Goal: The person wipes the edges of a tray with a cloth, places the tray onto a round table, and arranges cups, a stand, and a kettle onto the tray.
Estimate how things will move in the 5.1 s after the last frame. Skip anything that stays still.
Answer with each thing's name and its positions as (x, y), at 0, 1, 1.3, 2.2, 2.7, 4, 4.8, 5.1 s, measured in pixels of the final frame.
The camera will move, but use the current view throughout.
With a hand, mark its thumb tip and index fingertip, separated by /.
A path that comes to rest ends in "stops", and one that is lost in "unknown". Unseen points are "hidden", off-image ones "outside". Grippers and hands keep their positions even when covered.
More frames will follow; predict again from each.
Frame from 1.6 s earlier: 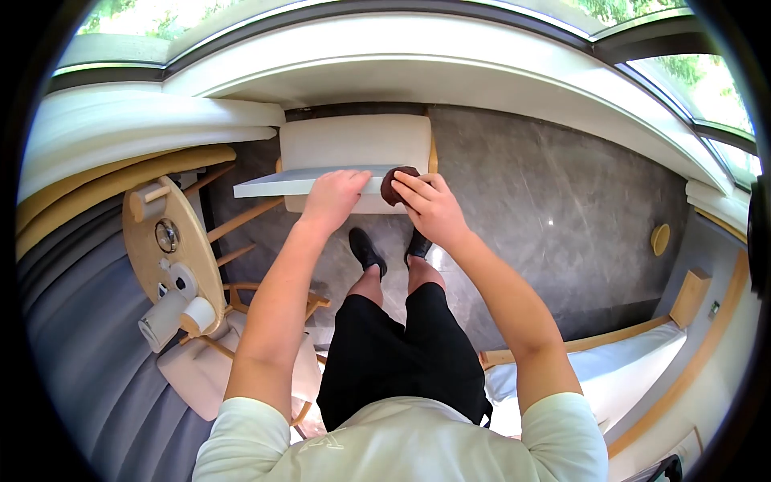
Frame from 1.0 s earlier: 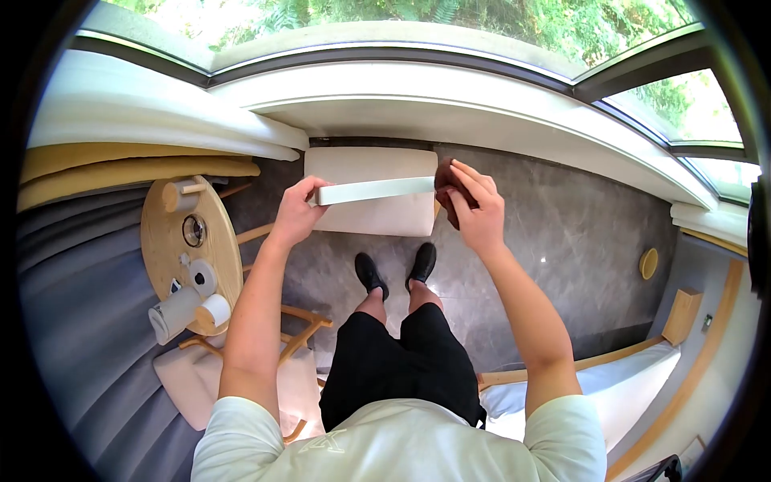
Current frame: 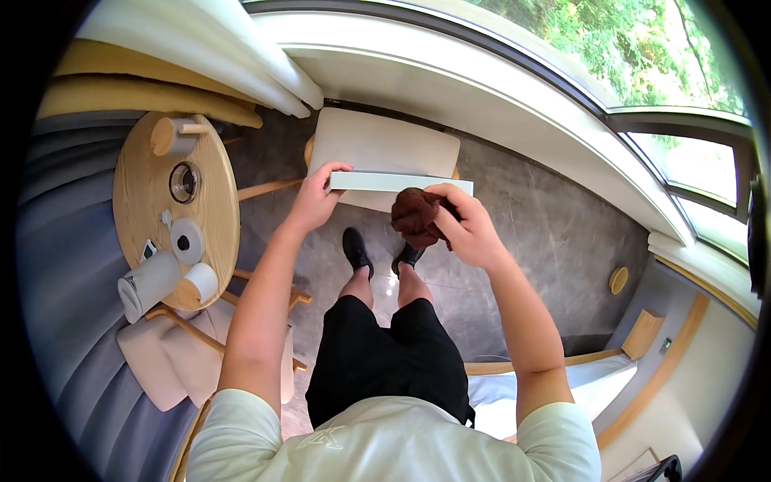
dark brown cloth: (418, 216) (332, 191) (334, 186) (365, 190) (381, 190) (435, 199) (472, 205) (472, 207)
right hand: (434, 210)/(423, 197) (340, 203)/(323, 182) (352, 212)/(331, 192) (381, 213)/(366, 191) (396, 213)/(383, 191) (450, 220)/(438, 200) (485, 221)/(474, 205) (487, 220)/(478, 204)

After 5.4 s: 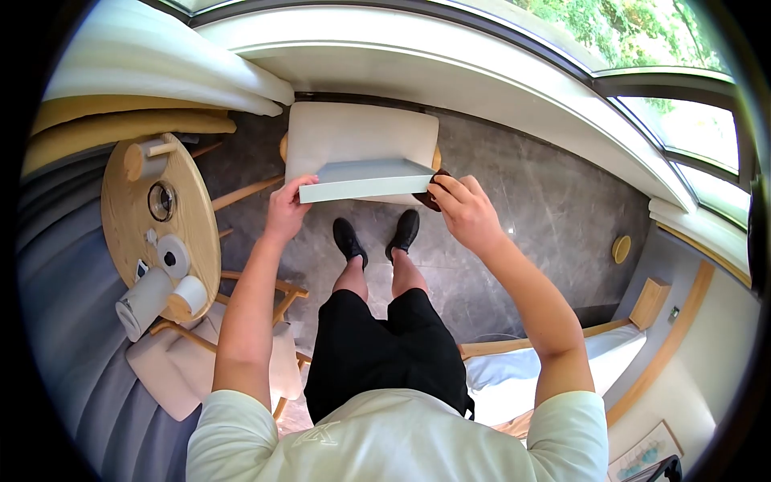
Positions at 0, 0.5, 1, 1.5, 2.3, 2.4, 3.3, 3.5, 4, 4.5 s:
gray-blue rectangular tray: (369, 180) (365, 181) (364, 181) (365, 183) (368, 179) (368, 179) (364, 187) (362, 188) (364, 186) (342, 167)
dark brown cloth: (434, 192) (408, 184) (389, 184) (339, 192) (388, 202) (389, 204) (431, 212) (429, 212) (442, 206) (421, 206)
left hand: (310, 196)/(313, 180) (308, 197)/(311, 180) (309, 196)/(310, 179) (307, 202)/(310, 184) (309, 189)/(311, 175) (309, 189)/(310, 175) (304, 197)/(311, 178) (300, 177)/(313, 181) (317, 191)/(326, 189) (320, 204)/(316, 189)
right hand: (444, 204)/(433, 188) (407, 209)/(393, 190) (385, 210)/(371, 192) (336, 224)/(320, 207) (386, 217)/(378, 197) (389, 217)/(381, 194) (425, 218)/(436, 179) (424, 217)/(435, 180) (436, 206)/(447, 171) (416, 208)/(437, 160)

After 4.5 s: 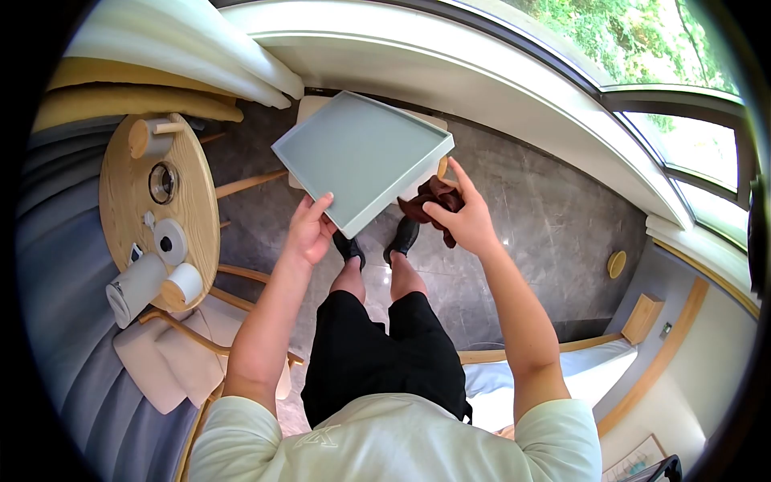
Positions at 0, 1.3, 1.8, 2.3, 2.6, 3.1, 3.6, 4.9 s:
dark brown cloth: (434, 204) (437, 194) (452, 205) (430, 180) (416, 188) (400, 175) (375, 170) (386, 133)
left hand: (330, 195)/(326, 181) (396, 189)/(375, 182) (404, 188)/(388, 180) (393, 196)/(388, 193) (400, 185)/(393, 141) (392, 212)/(404, 180) (358, 149)/(380, 141) (366, 132)/(362, 96)
right hand: (429, 205)/(451, 159) (426, 191)/(429, 170) (449, 202)/(452, 182) (426, 178)/(430, 157) (419, 182)/(408, 167) (407, 166)/(401, 157) (443, 101)/(415, 112) (406, 143)/(423, 112)

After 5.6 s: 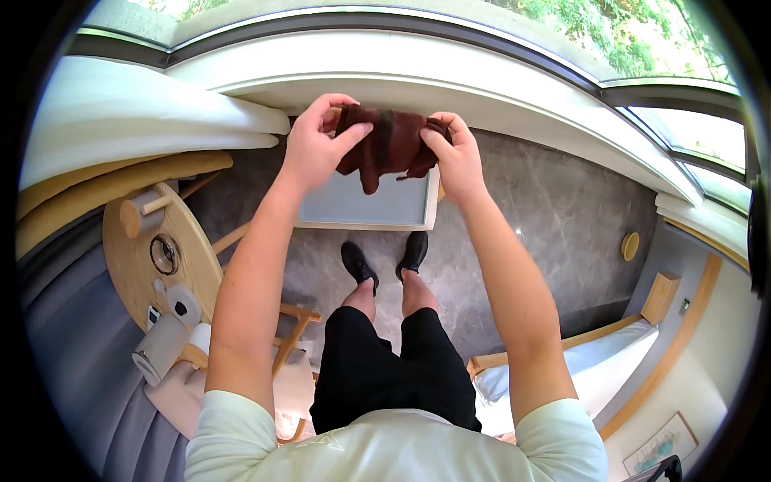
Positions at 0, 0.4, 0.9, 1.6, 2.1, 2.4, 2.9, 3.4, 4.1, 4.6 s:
gray-blue rectangular tray: (363, 188) (363, 188) (363, 188) (363, 188) (362, 181) (361, 182) (348, 193) (292, 240) (153, 375) (124, 405)
dark brown cloth: (388, 145) (391, 67) stops
left hand: (365, 127)/(356, 103) (371, 42)/(349, 35) (340, 45)/(331, 38) (293, 163)/(291, 159) (303, 182)/(296, 178) (305, 185)/(301, 180) (282, 216)/(275, 206) (231, 288)/(221, 273) (166, 409)/(160, 394) (151, 432)/(142, 421)
right hand: (424, 130)/(425, 120) (424, 47)/(420, 43) (460, 45)/(461, 40) (434, 163)/(436, 156) (423, 189)/(434, 184) (424, 189)/(431, 182) (431, 194)/(432, 181) (422, 208)/(416, 183) (189, 290)/(181, 253) (103, 335)/(100, 307)

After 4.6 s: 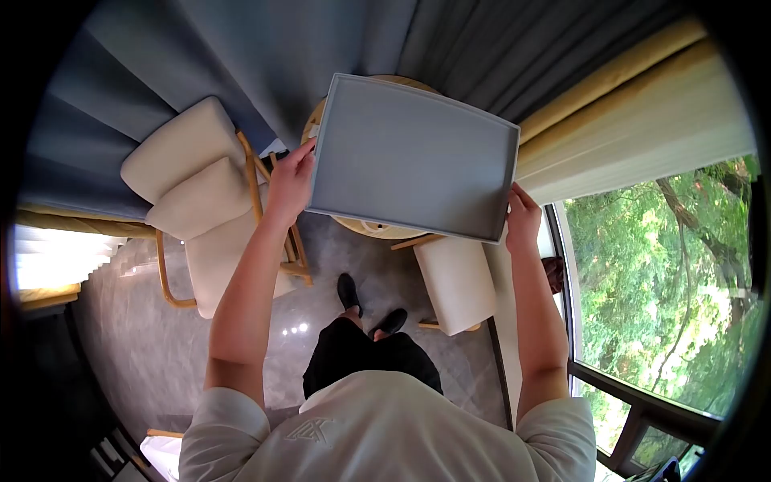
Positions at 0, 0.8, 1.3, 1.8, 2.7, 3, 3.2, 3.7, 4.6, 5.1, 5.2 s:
gray-blue rectangular tray: (414, 157) (383, 92) (399, 75) (398, 92) (398, 103) (398, 105) (398, 104) (397, 110) stops
left hand: (311, 154)/(313, 138) (292, 97)/(296, 87) (324, 81)/(327, 71) (333, 99)/(335, 91) (339, 103)/(342, 97) (341, 103)/(344, 97) (342, 102)/(346, 96) (338, 110)/(343, 104) (337, 112)/(339, 106) (404, 83)/(407, 70) (428, 98)/(434, 84)
right hand: (509, 192)/(510, 184) (476, 112)/(474, 109) (474, 93)/(473, 91) (462, 104)/(461, 103) (455, 118)/(454, 118) (454, 122)/(455, 122) (453, 123)/(454, 122) (453, 126)/(453, 126) (451, 125)/(456, 128) (487, 126)/(492, 123) (485, 141)/(493, 135)

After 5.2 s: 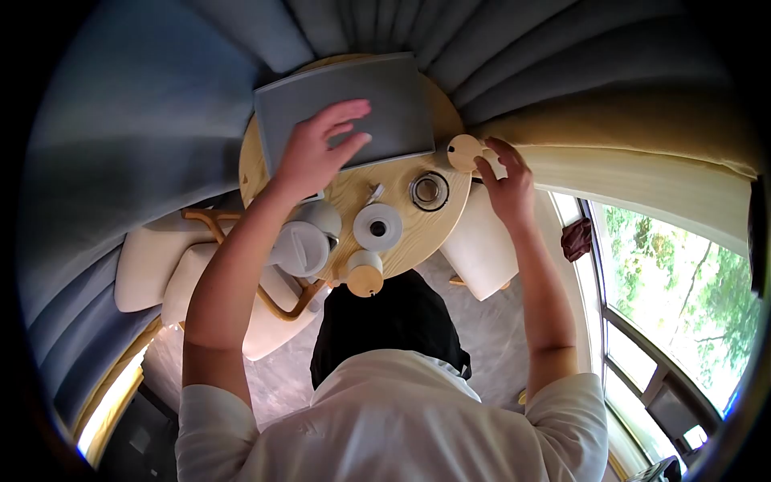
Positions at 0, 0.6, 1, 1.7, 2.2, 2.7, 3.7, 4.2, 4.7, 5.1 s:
gray mug with wooden lid and handle: (461, 153) (459, 152) (458, 152) (453, 152) (457, 149) (439, 130) (389, 71) (396, 66) stops
left hand: (364, 139)/(366, 102) (445, 156)/(451, 123) (456, 170)/(468, 129) (446, 168)/(459, 136) (448, 164)/(459, 127) (427, 145)/(437, 107) (384, 87)/(374, 53) (391, 81)/(383, 48) stops
right hand: (479, 159)/(489, 140) (473, 172)/(493, 153) (477, 179)/(497, 160) (478, 175)/(483, 165) (486, 169)/(490, 160) (469, 149)/(474, 139) (418, 68)/(420, 58) (424, 61)/(423, 52) stops

